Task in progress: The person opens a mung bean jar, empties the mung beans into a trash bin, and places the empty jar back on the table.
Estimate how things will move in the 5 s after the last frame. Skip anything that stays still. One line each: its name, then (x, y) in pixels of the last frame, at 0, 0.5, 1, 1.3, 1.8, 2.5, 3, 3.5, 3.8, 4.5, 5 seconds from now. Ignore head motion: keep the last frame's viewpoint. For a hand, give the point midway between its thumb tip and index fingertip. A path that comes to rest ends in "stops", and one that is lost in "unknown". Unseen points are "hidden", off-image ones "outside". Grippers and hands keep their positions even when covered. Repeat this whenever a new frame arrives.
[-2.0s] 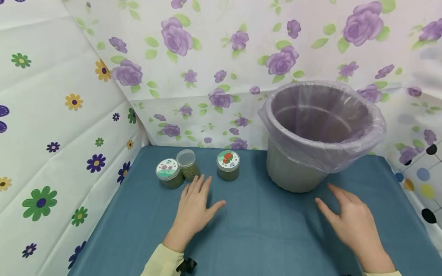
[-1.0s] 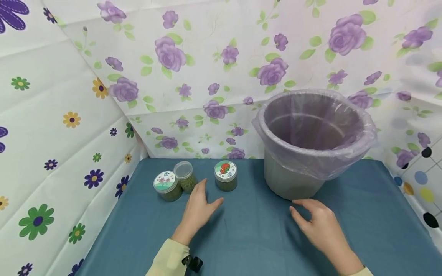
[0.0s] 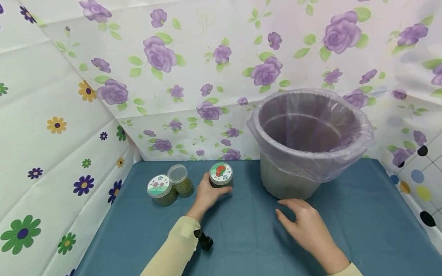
clear plastic mung bean jar: (222, 181) (220, 182) (220, 186) (227, 194) (240, 199) (242, 200) (241, 199) (237, 200) stops
round jar lid with red picture label: (221, 172) (220, 173) (221, 176) (234, 188) (250, 196) (257, 195) (255, 195) (251, 196) stops
left hand: (220, 177) (219, 176) (221, 180) (229, 190) (240, 196) (241, 198) (241, 197) (238, 198) stops
right hand: (271, 205) (266, 203) (261, 195) (256, 187) (243, 189) (248, 190) (247, 190) (244, 192) stops

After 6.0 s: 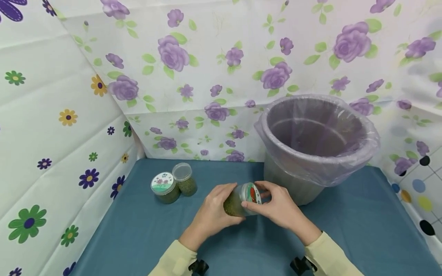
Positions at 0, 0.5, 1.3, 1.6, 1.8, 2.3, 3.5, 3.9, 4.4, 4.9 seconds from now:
clear plastic mung bean jar: (238, 200) (240, 201) (238, 202) (239, 200) (239, 201) (239, 201) (239, 201) (237, 202) (231, 197) (226, 192)
left hand: (239, 199) (241, 199) (239, 200) (240, 199) (240, 200) (241, 199) (239, 200) (238, 201) (230, 196) (223, 192)

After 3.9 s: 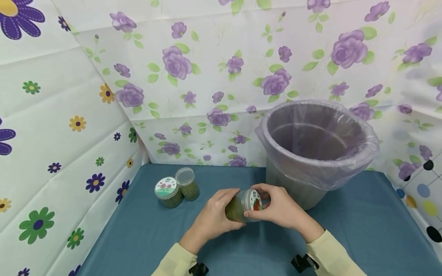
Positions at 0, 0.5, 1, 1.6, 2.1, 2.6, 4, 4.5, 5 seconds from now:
clear plastic mung bean jar: (239, 205) (233, 201) (228, 196) (228, 197) (227, 198) hidden (224, 190) (227, 184) (224, 180)
round jar lid with red picture label: (253, 202) (257, 197) (257, 199) (257, 201) (256, 204) (258, 207) (260, 212) stops
left hand: (240, 205) (231, 199) (225, 195) stops
right hand: (245, 198) (248, 192) (249, 196) (250, 196) (250, 199) (254, 205) (258, 197) (280, 161) (347, 111)

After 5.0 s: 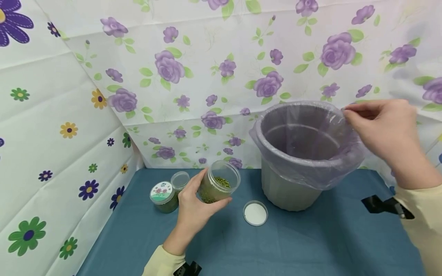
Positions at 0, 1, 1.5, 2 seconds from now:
clear plastic mung bean jar: (219, 182) (217, 183) (216, 181) (203, 157)
left hand: (216, 181) (214, 182) (212, 180) (203, 156)
right hand: (337, 112) (351, 129) (348, 129) (348, 126)

